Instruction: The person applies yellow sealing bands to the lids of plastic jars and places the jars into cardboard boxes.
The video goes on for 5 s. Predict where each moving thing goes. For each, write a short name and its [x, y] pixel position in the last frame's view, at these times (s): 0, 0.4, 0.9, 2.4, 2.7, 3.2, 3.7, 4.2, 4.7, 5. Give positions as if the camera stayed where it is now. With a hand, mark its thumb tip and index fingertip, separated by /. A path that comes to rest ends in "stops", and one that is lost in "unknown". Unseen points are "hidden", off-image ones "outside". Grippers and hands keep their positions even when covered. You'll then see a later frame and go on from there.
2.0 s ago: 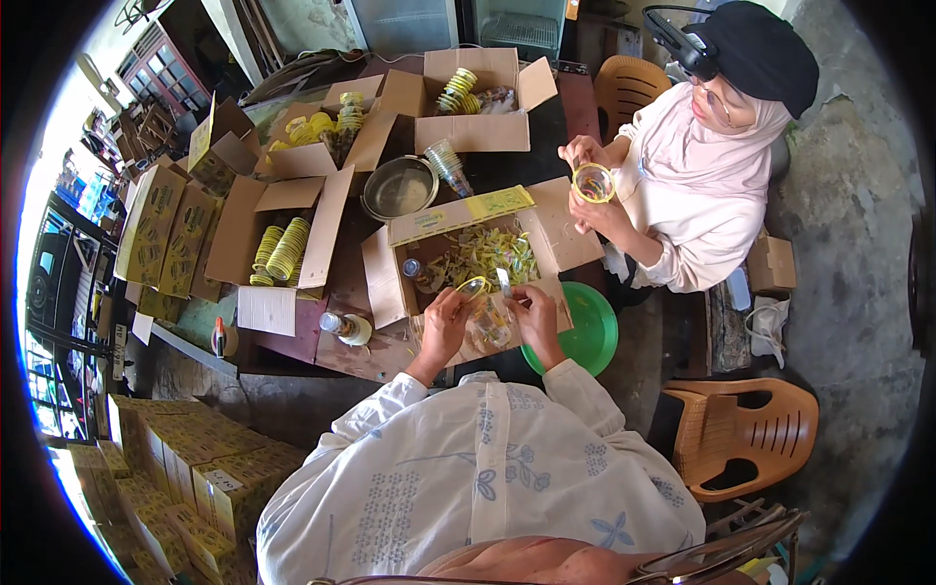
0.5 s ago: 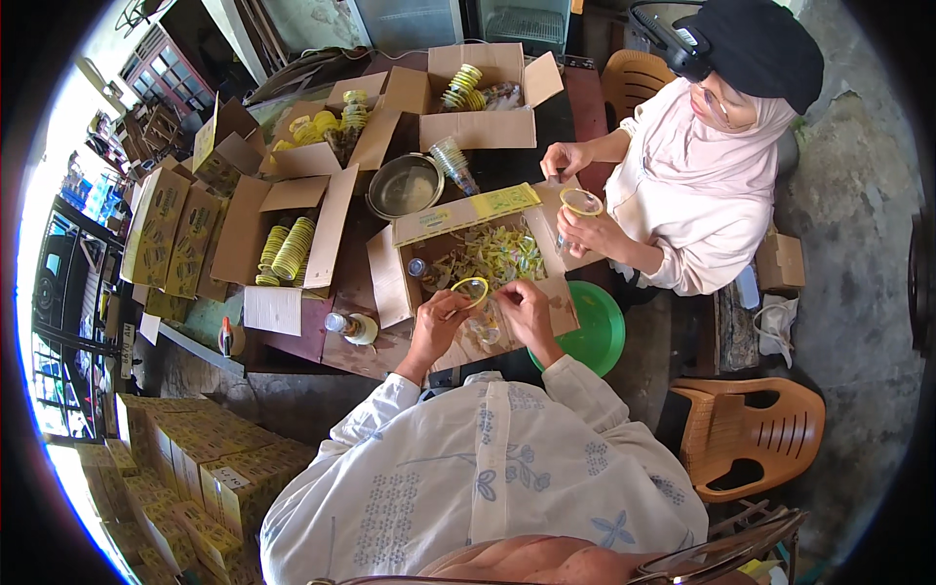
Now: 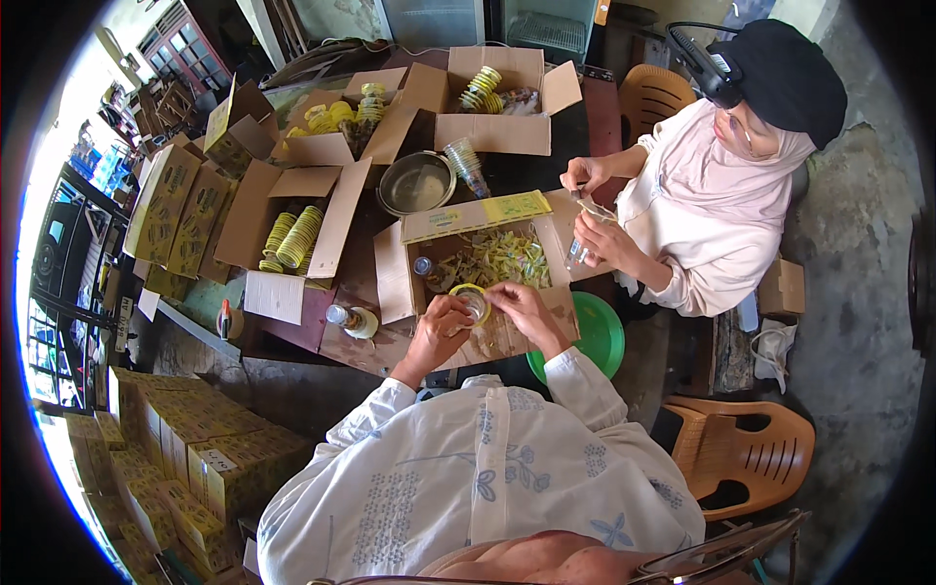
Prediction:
clear plastic cup with yellow rim: [471, 306] [474, 305] [479, 322] [477, 310] [484, 313] [482, 295] [484, 304] [481, 322] [456, 337] [457, 337]
small flat metal blade: [503, 304] [505, 305] [506, 306] hidden hidden hidden [517, 319] [510, 314] stops
left hand: [468, 331]/[470, 321] [471, 322]/[477, 312] [462, 310]/[464, 310] [479, 311]/[477, 307] [488, 320]/[489, 314] [478, 318]/[485, 310] [476, 324]/[483, 316] [483, 345]/[464, 289] [460, 345]/[448, 302] [452, 343]/[449, 324]
right hand: [491, 288]/[486, 290] [498, 291]/[494, 296] [514, 316]/[521, 307] [502, 311]/[505, 308] [501, 308]/[502, 307] [507, 296]/[504, 300] [515, 284]/[519, 275] [487, 303]/[492, 300] [514, 320]/[521, 311] [515, 320]/[523, 311]

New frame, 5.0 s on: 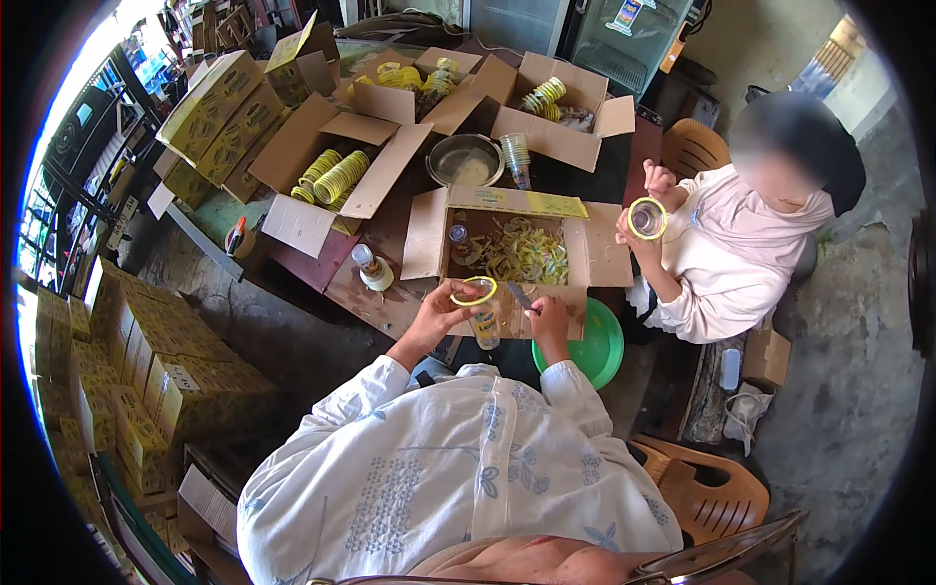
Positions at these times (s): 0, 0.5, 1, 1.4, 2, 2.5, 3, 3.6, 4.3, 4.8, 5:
clear plastic cup with yellow rim: [478, 304] [482, 290] [492, 283] [502, 276] [516, 277] [519, 287] [517, 282] [519, 282] [517, 286] [520, 286] [526, 291]
small flat metal blade: [521, 297] [500, 292] [530, 279] [520, 288] hidden hidden hidden hidden hidden hidden hidden
left hand: [473, 308]/[473, 290] [481, 307]/[481, 285] [498, 293]/[493, 285] [506, 284]/[505, 280] [518, 291]/[518, 283] [517, 304]/[522, 297] [521, 287]/[519, 281] [523, 285]/[520, 277] [519, 288]/[518, 282] [523, 289]/[523, 283] [527, 303]/[531, 295]
right hand: [526, 311]/[535, 304] [505, 310]/[510, 301] [533, 307]/[537, 295] [523, 307]/[526, 290] [541, 295]/[544, 282] [535, 298]/[538, 285] [538, 306]/[543, 290] [536, 306]/[542, 289] [532, 303]/[534, 287] [537, 302]/[539, 289] [539, 297]/[542, 287]

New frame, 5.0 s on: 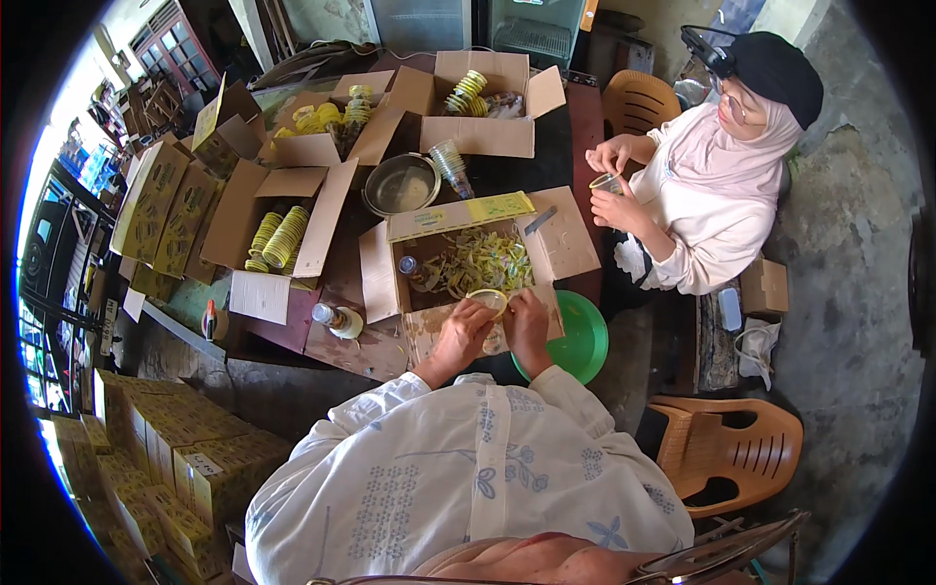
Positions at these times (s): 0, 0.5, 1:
clear plastic cup with yellow rim: [487, 307] [464, 298] [464, 314]
left hand: [489, 321]/[491, 312] [465, 322]/[473, 307] [463, 339]/[472, 324]

